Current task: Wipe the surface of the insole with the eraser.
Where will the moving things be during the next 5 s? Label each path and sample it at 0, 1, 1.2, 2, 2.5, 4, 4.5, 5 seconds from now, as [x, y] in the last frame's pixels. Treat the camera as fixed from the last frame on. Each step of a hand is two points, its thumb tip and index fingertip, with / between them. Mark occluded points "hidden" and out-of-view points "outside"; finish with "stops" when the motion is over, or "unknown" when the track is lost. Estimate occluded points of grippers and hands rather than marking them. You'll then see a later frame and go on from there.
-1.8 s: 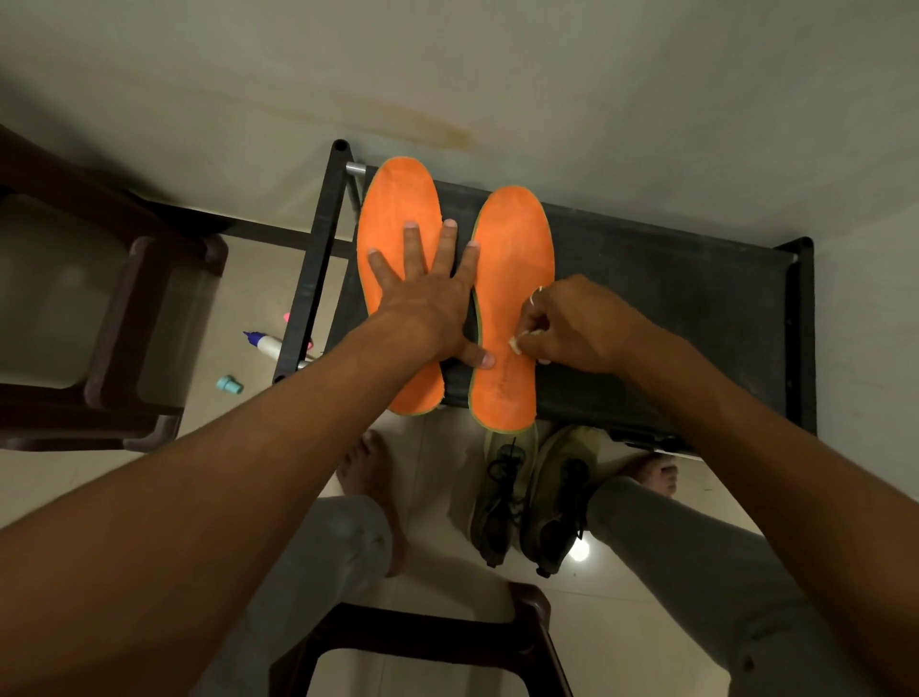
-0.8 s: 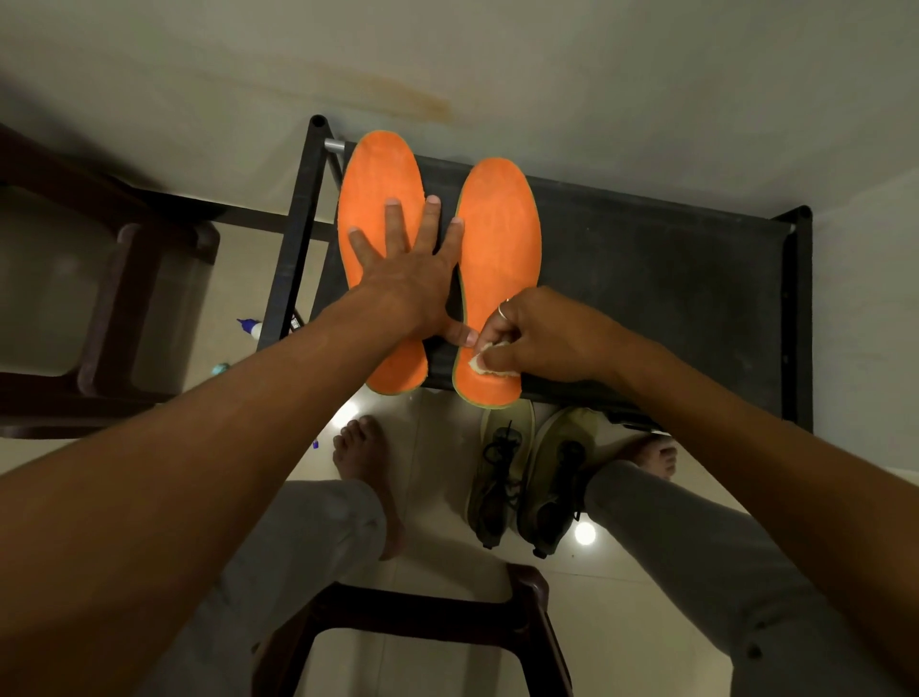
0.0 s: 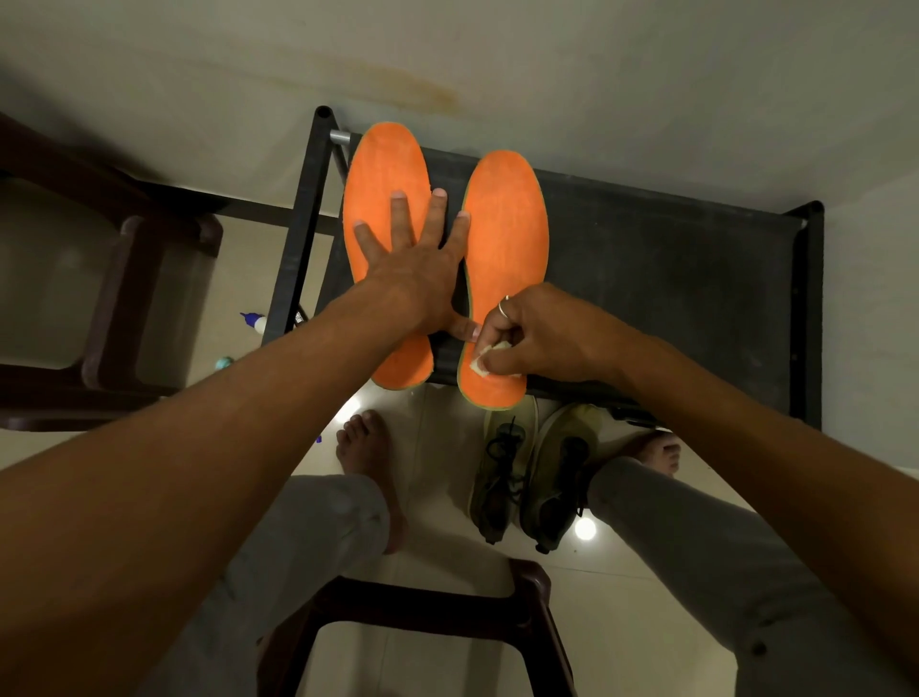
small white eraser: [484, 362] [491, 350] [490, 350] [480, 359] [491, 379] [504, 394] stops
right hand: [484, 363]/[479, 361] [486, 346]/[490, 347] [484, 352]/[481, 345] [480, 356]/[471, 354] [490, 373]/[482, 370] [511, 398]/[507, 392] [505, 394]/[502, 392] [503, 392]/[503, 390]

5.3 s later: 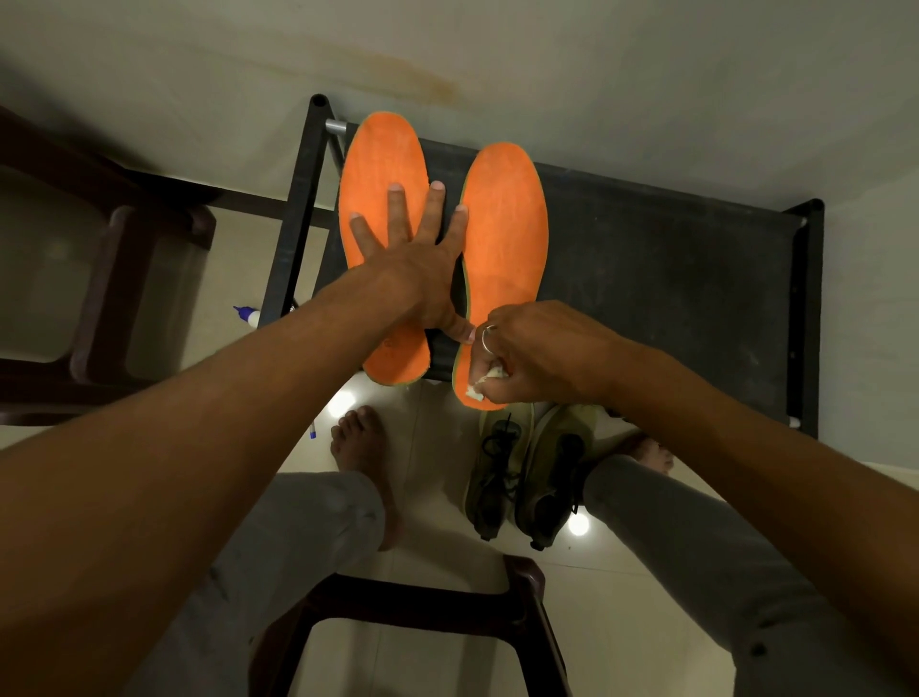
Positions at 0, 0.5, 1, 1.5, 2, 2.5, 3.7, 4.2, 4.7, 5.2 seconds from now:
small white eraser: [478, 389] [486, 391] [486, 389] [494, 377] [491, 357] [501, 352] [488, 286] [480, 231] [483, 195] [501, 145]
right hand: [486, 387]/[484, 387] [492, 385]/[492, 383] [496, 382]/[497, 386] [494, 369]/[490, 370] [490, 355]/[485, 350] [499, 343]/[502, 343] [488, 267]/[494, 268] [485, 221]/[492, 225] [495, 190]/[501, 195] [511, 139]/[516, 156]

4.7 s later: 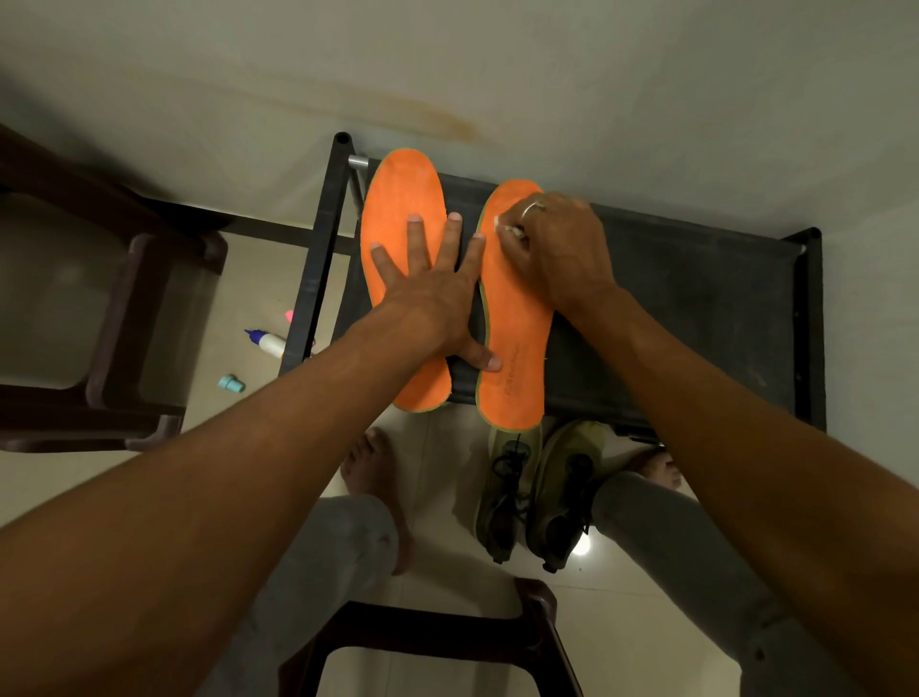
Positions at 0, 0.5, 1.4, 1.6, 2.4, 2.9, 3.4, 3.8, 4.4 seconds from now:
small white eraser: [500, 224] [518, 178] [500, 199] [519, 195] [519, 220] [532, 219] [511, 225] [490, 260] [506, 266]
right hand: [512, 220]/[516, 224] [527, 173]/[531, 188] [510, 194]/[512, 201] [531, 189]/[530, 203] [535, 210]/[541, 233] [543, 213]/[548, 223] [520, 224]/[520, 235] [501, 254]/[502, 268] [496, 273]/[501, 285]

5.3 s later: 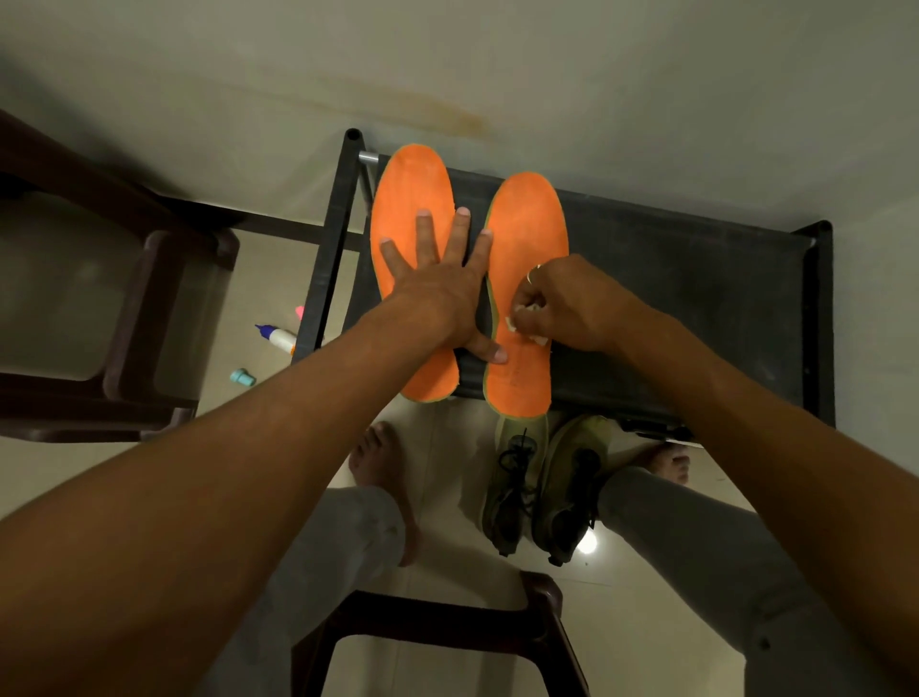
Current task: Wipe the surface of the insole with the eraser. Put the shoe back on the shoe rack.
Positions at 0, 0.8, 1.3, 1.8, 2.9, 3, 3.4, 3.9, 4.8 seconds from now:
small white eraser: [513, 323] [527, 348] [539, 298] [539, 315] [538, 319] [540, 314] [475, 310] outside outside
left hand: [504, 363]/[483, 230] [503, 364]/[483, 229] [502, 313]/[485, 234] [479, 330]/[423, 289] [451, 350]/[421, 291] [454, 336]/[424, 287] [402, 327]/[398, 285] outside outside
right hand: [513, 313]/[522, 321] [526, 342]/[533, 349] [533, 291]/[538, 297] [536, 322]/[536, 308] [534, 318]/[537, 311] [536, 315]/[540, 305] [474, 311]/[478, 275] outside outside

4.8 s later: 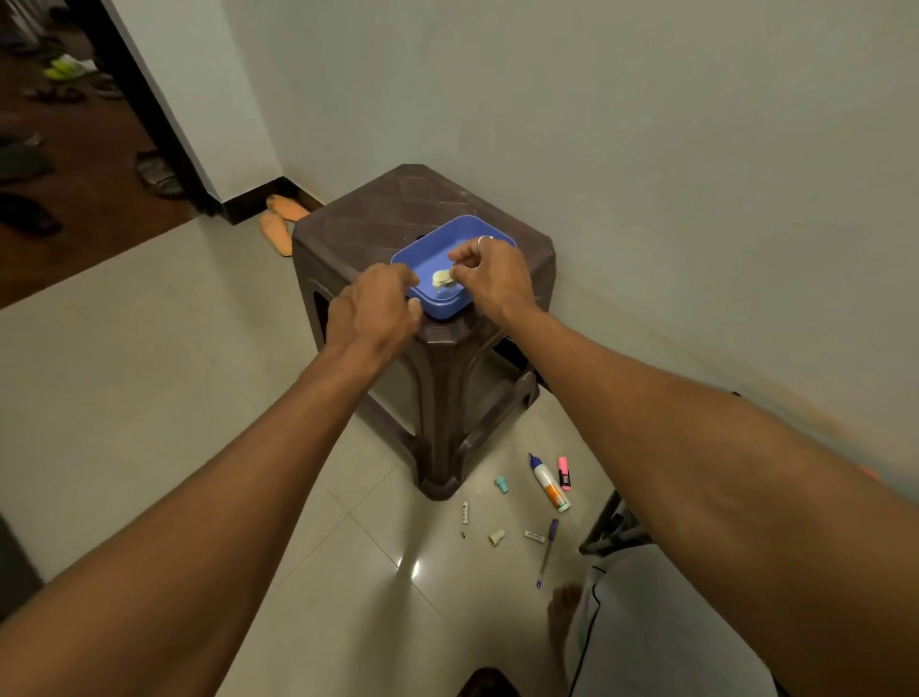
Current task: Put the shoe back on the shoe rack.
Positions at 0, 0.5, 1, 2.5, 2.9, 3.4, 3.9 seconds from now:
left hand: [414, 297]/[411, 274] [432, 308]/[432, 293] [603, 345]/[602, 330] [802, 572]/[747, 505] [787, 565]/[740, 496] [791, 565]/[737, 498] [890, 625]/[875, 561]
right hand: [455, 270]/[455, 260] [466, 279]/[455, 269] [639, 340]/[619, 327] [811, 576]/[858, 560] [800, 574]/[849, 556] [804, 571]/[844, 568] [901, 627]/outside

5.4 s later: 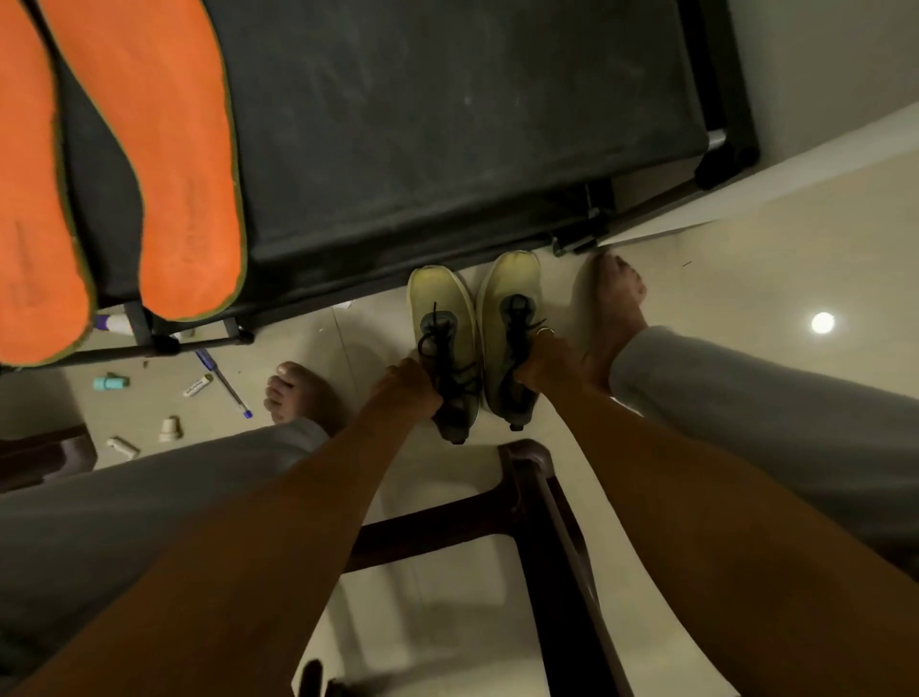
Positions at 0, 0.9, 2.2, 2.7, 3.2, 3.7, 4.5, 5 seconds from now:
olive and grey sneaker with black laces: [445, 349] [441, 392] hidden outside outside outside outside [639, 146]
olive and grey sneaker with black laces: [513, 335] [521, 368] hidden outside outside outside hidden hidden

